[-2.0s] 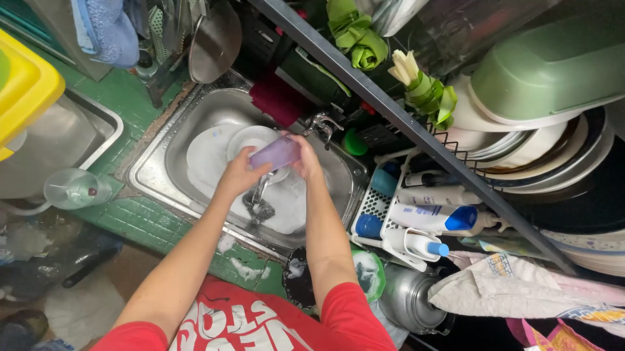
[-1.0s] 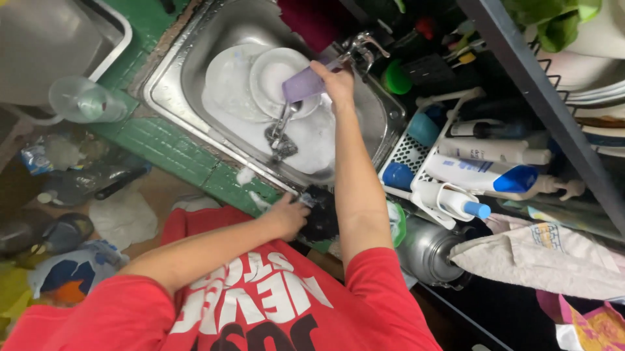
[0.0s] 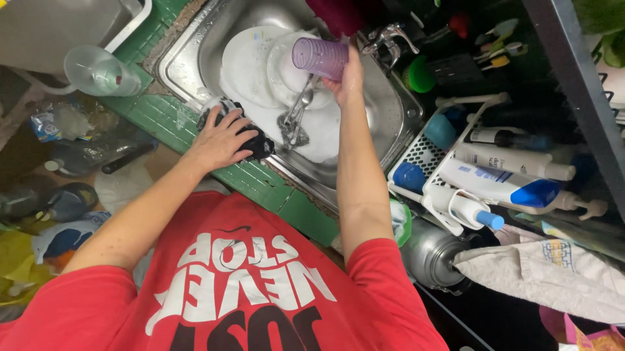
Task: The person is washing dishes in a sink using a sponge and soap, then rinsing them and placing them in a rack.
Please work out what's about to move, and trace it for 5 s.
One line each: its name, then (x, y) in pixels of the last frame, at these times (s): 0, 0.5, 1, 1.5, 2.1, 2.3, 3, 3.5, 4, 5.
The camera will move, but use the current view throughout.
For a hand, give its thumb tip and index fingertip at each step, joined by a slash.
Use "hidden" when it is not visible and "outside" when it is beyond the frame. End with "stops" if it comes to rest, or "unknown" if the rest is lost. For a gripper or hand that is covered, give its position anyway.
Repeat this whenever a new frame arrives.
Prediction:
black cleaning cloth: (237, 129) (277, 160) (206, 99) (270, 159) (257, 157) (289, 183) (190, 92) (199, 79) (247, 153) (247, 153)
left hand: (250, 154)/(256, 134) (268, 182)/(293, 164) (231, 121)/(214, 98) (267, 177)/(272, 168) (263, 176)/(265, 164) (286, 202)/(295, 192) (203, 122)/(182, 90) (220, 108)/(198, 79) (301, 109)/(281, 78) (312, 49)/(310, 52)
right hand: (348, 45)/(340, 50) (356, 46)/(348, 51) (338, 44)/(346, 57) (343, 48)/(348, 58) (347, 42)/(346, 53) (353, 48)/(337, 51) (337, 43)/(338, 56) (330, 41)/(344, 54) (344, 42)/(351, 51) (344, 45)/(351, 56)

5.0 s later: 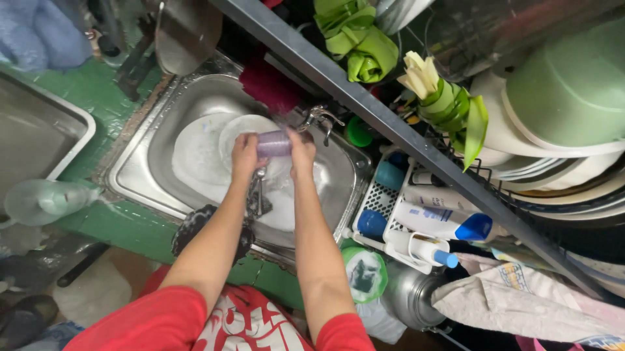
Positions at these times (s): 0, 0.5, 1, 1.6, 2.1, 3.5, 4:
purple plastic cup: (273, 144) (265, 146) (277, 140) (298, 158) (263, 144) (264, 152) (297, 162)
left hand: (257, 134)/(256, 135) (249, 138)/(243, 145) (272, 152)/(266, 125) (294, 131)/(291, 131) (228, 155)/(222, 150) (256, 160)/(236, 147) (306, 147)/(301, 139)
right hand: (283, 127)/(293, 132) (268, 126)/(291, 131) (283, 122)/(277, 119) (306, 154)/(316, 159) (273, 127)/(288, 125) (281, 127)/(285, 132) (315, 163)/(296, 160)

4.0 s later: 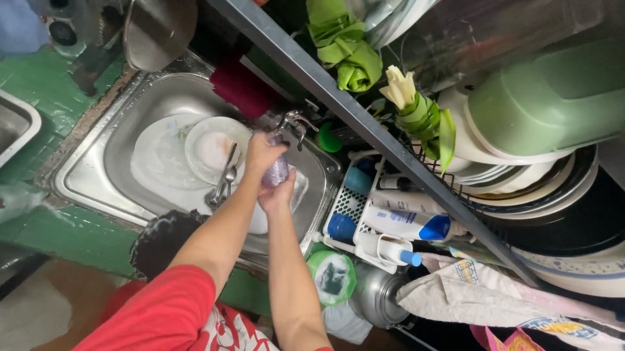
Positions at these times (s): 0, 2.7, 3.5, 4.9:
right hand: (294, 167)/(274, 164) (252, 200)/(249, 197) (258, 137)/(260, 139) (279, 151)/(279, 144)

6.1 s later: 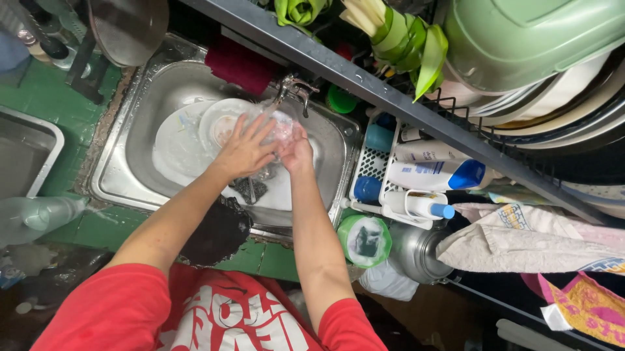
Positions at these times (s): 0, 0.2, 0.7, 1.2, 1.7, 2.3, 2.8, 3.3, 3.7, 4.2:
small clear plastic lid: (276, 130) (279, 126) (280, 130) (281, 125) (286, 138) (280, 126) (272, 123) (280, 127) (288, 123) (265, 116)
left hand: (276, 154)/(280, 140) (261, 137)/(257, 123) (277, 131)/(276, 127) (292, 144)/(293, 122) (279, 131)/(276, 127) (285, 149)/(286, 117) (276, 106)/(267, 110) (271, 154)/(282, 134) (279, 133)/(283, 126) (269, 124)/(256, 117)
right hand: (298, 128)/(297, 122) (299, 130)/(296, 123) (295, 124)/(288, 128) (298, 124)/(293, 118) (304, 125)/(288, 129) (299, 116)/(287, 113) (291, 127)/(285, 127) (292, 113)/(284, 110) (297, 114)/(290, 117) (263, 116)/(258, 114)

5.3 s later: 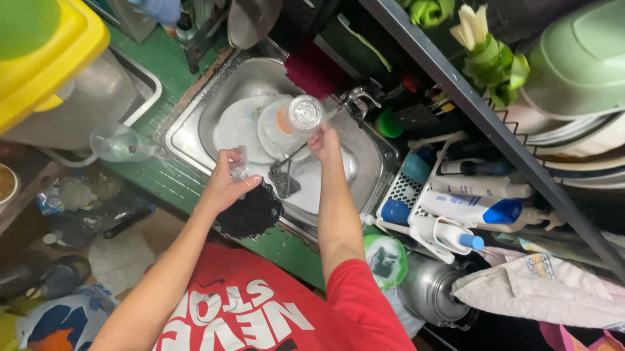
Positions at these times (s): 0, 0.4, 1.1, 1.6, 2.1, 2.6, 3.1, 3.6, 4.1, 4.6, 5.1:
small clear plastic lid: (237, 164) (261, 196) (249, 235) (242, 238) (246, 242) (247, 232) (251, 233) (253, 231) (248, 227) (250, 233) (246, 234)
clear plastic cup: (306, 116) (310, 119) (308, 124) (321, 133) (333, 128) (317, 125) (318, 127) (325, 128) (325, 127) (311, 121) (334, 124)
left hand: (262, 178)/(237, 161) (287, 213)/(256, 172) (272, 259)/(238, 206) (266, 265)/(232, 208) (270, 264)/(237, 210) (274, 251)/(241, 205) (279, 254)/(247, 207) (279, 250)/(249, 204) (275, 247)/(244, 201) (276, 250)/(246, 205) (277, 250)/(244, 206)
right hand: (322, 124)/(319, 127) (300, 124)/(308, 124) (314, 116)/(315, 112) (313, 138)/(318, 132) (320, 140)/(318, 123) (324, 118)/(324, 114) (307, 128)/(314, 128) (309, 140)/(308, 127) (314, 141)/(309, 124) (327, 108)/(322, 118) (318, 132)/(318, 126)

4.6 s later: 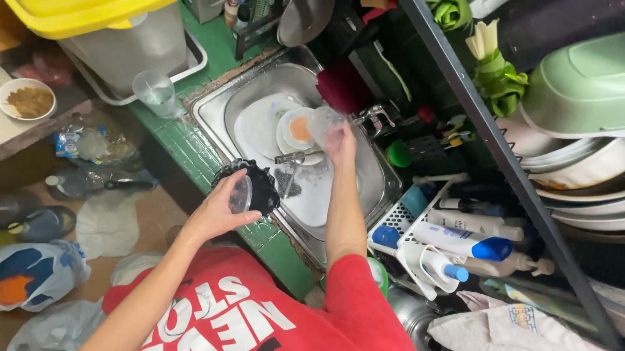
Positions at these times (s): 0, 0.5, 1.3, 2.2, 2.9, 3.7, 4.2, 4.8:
clear plastic cup: (326, 127) (346, 137) (346, 131) (332, 134) (331, 128) (351, 131) (328, 124) (344, 133)
left hand: (260, 218)/(244, 170) (260, 217)/(242, 170) (266, 221)/(251, 173) stops
right hand: (344, 119)/(337, 127) (330, 140)/(332, 135) (328, 142)/(328, 132) (322, 147)/(317, 134) (333, 128)/(332, 125) (330, 151)/(328, 140) (338, 119)/(336, 125) (332, 149)/(330, 129)

